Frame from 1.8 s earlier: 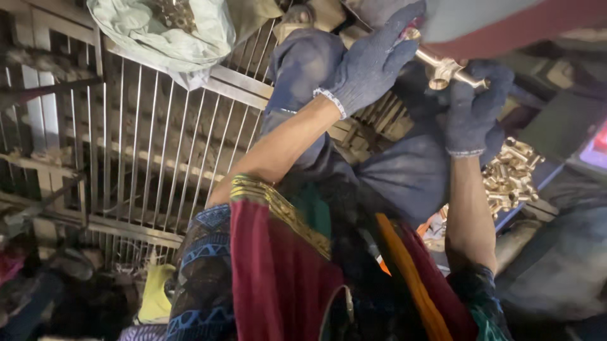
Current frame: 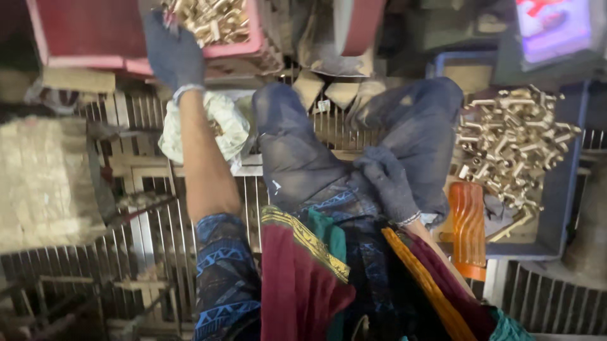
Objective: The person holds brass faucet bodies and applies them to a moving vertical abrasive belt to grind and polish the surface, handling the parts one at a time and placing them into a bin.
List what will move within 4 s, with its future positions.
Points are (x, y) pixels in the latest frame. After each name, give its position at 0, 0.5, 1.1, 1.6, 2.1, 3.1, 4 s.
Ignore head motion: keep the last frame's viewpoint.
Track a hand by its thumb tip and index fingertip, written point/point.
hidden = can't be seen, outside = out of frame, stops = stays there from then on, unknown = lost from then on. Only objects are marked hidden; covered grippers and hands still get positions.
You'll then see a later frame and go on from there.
metal holding rod with reddish wrapped handle: (170, 18) hidden hidden (164, 12) (158, 9) (163, 12) (152, 5)
right hand: (367, 166)/(364, 155) (349, 146)/(347, 135) (356, 140)/(354, 133) (371, 158)/(374, 146) (415, 149)/(422, 136) (377, 161)/(388, 144) (490, 118)/(498, 118)

